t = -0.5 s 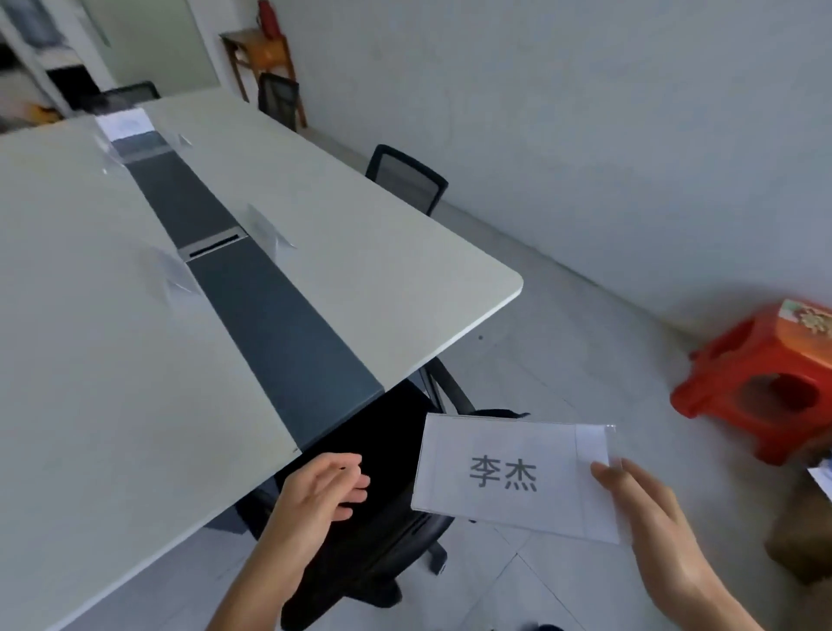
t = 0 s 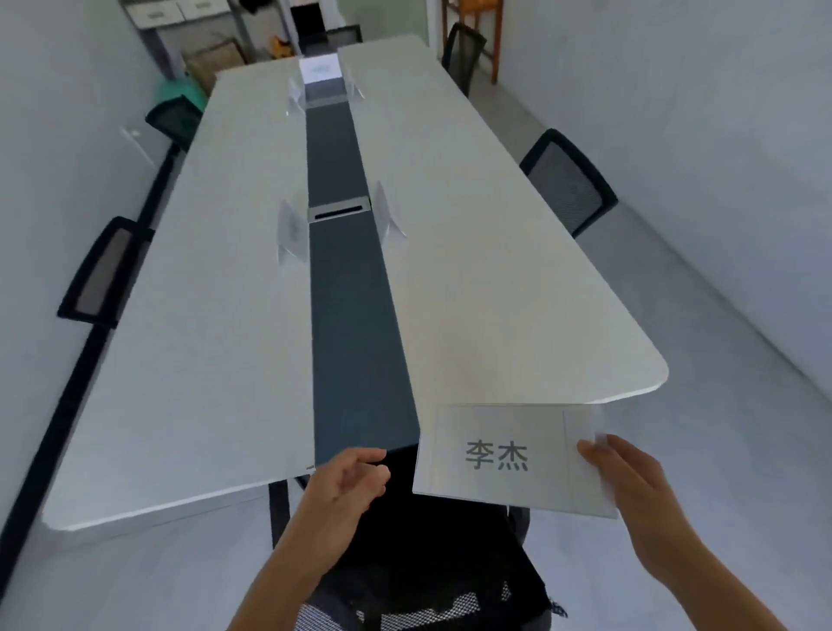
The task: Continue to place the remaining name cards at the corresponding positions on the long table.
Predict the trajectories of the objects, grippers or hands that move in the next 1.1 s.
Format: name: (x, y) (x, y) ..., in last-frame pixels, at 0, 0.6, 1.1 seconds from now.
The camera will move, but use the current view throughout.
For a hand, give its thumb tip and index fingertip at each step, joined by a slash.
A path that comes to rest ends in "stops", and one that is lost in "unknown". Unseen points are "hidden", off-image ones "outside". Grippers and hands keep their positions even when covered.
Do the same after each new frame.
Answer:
white name card printed 李杰: (515, 458) (383, 382) (333, 310)
left hand: (384, 467)/(391, 458) (365, 404)/(365, 380) (320, 314)/(317, 298)
right hand: (583, 443)/(566, 453) (416, 340)/(416, 352) (397, 329)/(416, 325)

